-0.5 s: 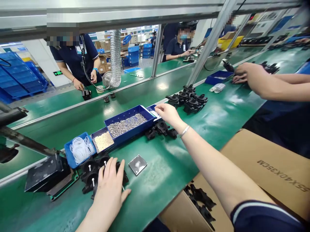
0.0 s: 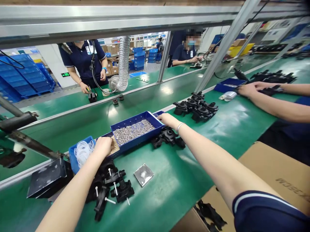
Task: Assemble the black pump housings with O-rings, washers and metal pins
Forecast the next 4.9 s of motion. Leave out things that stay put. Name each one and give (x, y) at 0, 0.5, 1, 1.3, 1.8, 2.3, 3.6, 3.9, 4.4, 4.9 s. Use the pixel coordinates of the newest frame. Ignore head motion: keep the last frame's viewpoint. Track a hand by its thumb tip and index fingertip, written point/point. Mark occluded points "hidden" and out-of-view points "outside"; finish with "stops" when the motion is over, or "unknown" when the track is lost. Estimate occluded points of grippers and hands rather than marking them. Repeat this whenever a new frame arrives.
black pump housing: (157, 140) (157, 140) (157, 140) (157, 140) (157, 140) (157, 140) (139, 177) (135, 181) stops
white pin: hidden (166, 111) (152, 191) (164, 187) (145, 193) (145, 191) (163, 201) (155, 194) (144, 197) (144, 201)
small beige washer: hidden hidden (146, 190) (146, 187) (141, 185) hidden hidden hidden hidden hidden
left hand: (117, 144)/(113, 145) (109, 140)/(108, 143) (147, 185)/(149, 186) (145, 189)/(144, 187) (140, 181)/(142, 188) (142, 184)/(141, 190) (132, 173)/(141, 165) (128, 177)/(141, 170) unknown
right hand: (154, 121)/(154, 118) (165, 114)/(164, 118) (154, 199)/(153, 202) (164, 178)/(161, 181) (148, 198)/(150, 200) (150, 199)/(150, 203) (166, 206)/(163, 208) (160, 199)/(156, 200) (148, 200)/(148, 212) (149, 204)/(146, 214)

